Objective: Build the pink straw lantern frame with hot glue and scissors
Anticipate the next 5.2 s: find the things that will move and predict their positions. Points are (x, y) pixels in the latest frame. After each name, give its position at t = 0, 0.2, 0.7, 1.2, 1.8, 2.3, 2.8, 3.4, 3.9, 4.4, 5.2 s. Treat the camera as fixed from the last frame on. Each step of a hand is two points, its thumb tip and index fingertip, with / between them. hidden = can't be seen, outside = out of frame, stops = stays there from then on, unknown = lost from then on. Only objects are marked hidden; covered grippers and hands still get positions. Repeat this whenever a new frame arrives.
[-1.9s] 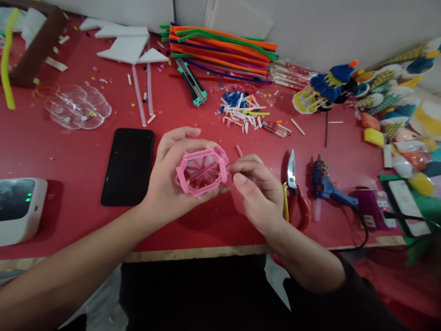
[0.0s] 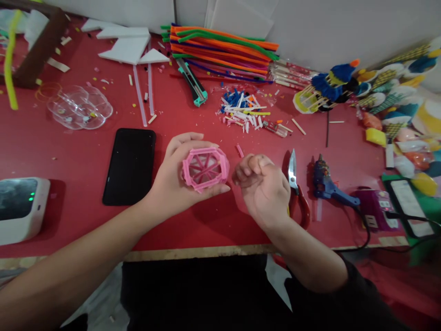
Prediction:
pink straw lantern frame: (205, 169) (202, 166) (210, 169) (217, 142) (209, 160) (212, 172) (212, 175) (209, 170) (210, 171) (208, 154) (204, 152)
left hand: (225, 195)/(216, 151) (224, 194)/(214, 147) (226, 202)/(204, 150) (204, 164)/(199, 129) (223, 199)/(201, 138) (230, 197)/(211, 156) (227, 193)/(224, 161) (222, 189)/(218, 154) (223, 190)/(219, 155) (222, 176)/(198, 137) (186, 129)/(196, 131)
right hand: (256, 156)/(256, 178) (255, 150)/(252, 172) (233, 161)/(232, 160) (231, 164)/(239, 165) (208, 190)/(216, 170) (241, 173)/(239, 169) (230, 180)/(231, 175) (224, 185)/(227, 165) (226, 184)/(227, 166) (240, 167)/(238, 149) (227, 164)/(228, 160)

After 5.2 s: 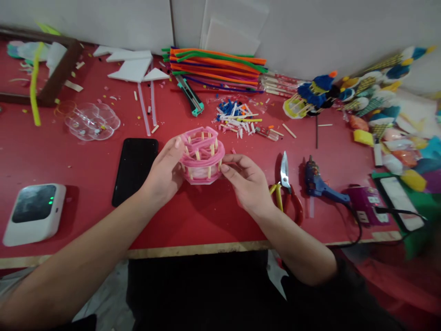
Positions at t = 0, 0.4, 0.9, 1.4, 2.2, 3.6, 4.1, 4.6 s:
pink straw lantern frame: (201, 156) (202, 156) (203, 154) (212, 156) (211, 160) (219, 169) (221, 159) (196, 154)
left hand: (184, 138)/(194, 138) (206, 169)/(200, 141) (213, 173)/(187, 134) (215, 186)/(197, 132) (210, 179)/(205, 147) (209, 173)/(197, 136) (219, 206)/(208, 135) (222, 179)/(198, 143)
right hand: (222, 167)/(223, 163) (217, 171)/(219, 159) (221, 167)/(220, 162) (222, 170)/(220, 167) (227, 177)/(220, 172) (242, 166)/(227, 163) (240, 163)/(231, 163) (225, 184)/(212, 172)

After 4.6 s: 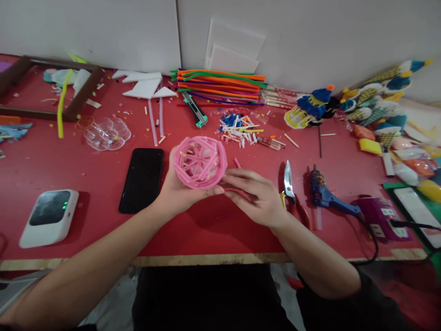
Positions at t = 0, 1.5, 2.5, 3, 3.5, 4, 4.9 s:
pink straw lantern frame: (200, 163) (199, 152) (189, 154) (199, 162) (205, 167) (198, 164) (201, 160)
scissors with yellow and red handles: (289, 192) (284, 190) (265, 186) (266, 183) (286, 155) (274, 160) (259, 162)
left hand: (224, 187)/(202, 153) (212, 172)/(189, 140) (207, 170)/(175, 144) (212, 181)/(189, 148) (197, 182)/(215, 174) (181, 162)/(205, 164) (184, 156)/(201, 157)
right hand: (228, 192)/(215, 180) (281, 219)/(287, 203) (246, 137)/(240, 131) (276, 211)/(278, 203) (278, 176)/(288, 175) (258, 172)/(272, 173) (249, 175)/(271, 174)

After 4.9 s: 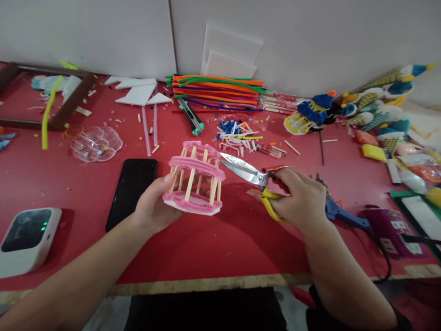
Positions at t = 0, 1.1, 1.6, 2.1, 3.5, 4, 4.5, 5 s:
pink straw lantern frame: (195, 178) (199, 174) (198, 174) (199, 175) (218, 187) (223, 190) (215, 190) (216, 185)
scissors with yellow and red handles: (261, 180) (259, 181) (257, 184) (265, 178) (277, 173) (281, 174) (279, 186) (267, 195)
left hand: (176, 175)/(195, 175) (180, 170)/(202, 171) (180, 168)/(205, 171) (181, 169)/(202, 173) (214, 218)/(198, 179) (222, 227)/(210, 183) (229, 225)/(214, 169) (226, 218)/(209, 163)
right hand: (250, 188)/(273, 187) (256, 185)/(270, 193) (247, 191)/(265, 196) (250, 186)/(268, 187) (254, 182)/(276, 187) (237, 204)/(248, 201) (232, 201)/(246, 200) (227, 204)/(240, 205)

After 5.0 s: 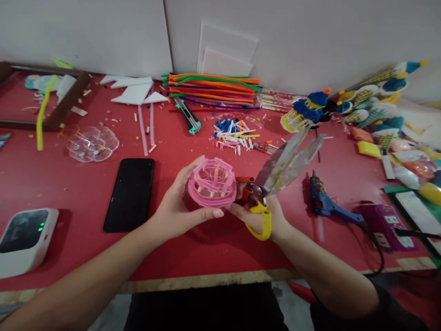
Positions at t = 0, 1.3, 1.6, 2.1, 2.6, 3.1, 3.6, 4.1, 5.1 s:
pink straw lantern frame: (212, 184) (203, 178) (198, 182) (185, 178) (185, 178) (196, 199) (185, 180) (192, 182) (199, 177)
scissors with yellow and red handles: (261, 192) hidden (264, 193) (256, 179) (253, 185) stops
left hand: (223, 216)/(206, 162) (215, 196)/(198, 165) (214, 205)/(193, 168) (205, 192)/(186, 162) (193, 190)/(177, 158) (180, 177)/(200, 178) (203, 194)/(181, 160) (205, 200)/(189, 161) (201, 192)/(195, 163)

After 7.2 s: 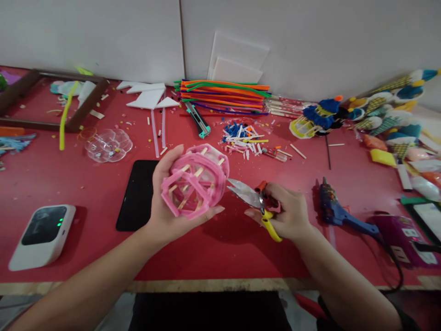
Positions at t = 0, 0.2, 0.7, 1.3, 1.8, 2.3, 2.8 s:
pink straw lantern frame: (195, 181) (192, 179) (188, 176) (188, 175) (189, 176) (188, 173) (186, 170)
scissors with yellow and red handles: (260, 202) (261, 202) (254, 205) (254, 206) (255, 208) (251, 205) (260, 190)
left hand: (222, 217)/(184, 151) (222, 211)/(183, 153) (216, 203)/(170, 160) (218, 203)/(173, 160) (217, 204)/(174, 160) (219, 198)/(181, 154) (210, 190)/(175, 150)
right hand: (244, 208)/(263, 206) (245, 208)/(265, 207) (242, 214)/(262, 211) (243, 217)/(262, 212) (244, 218)/(268, 218) (239, 216)/(262, 219) (245, 198)/(269, 206)

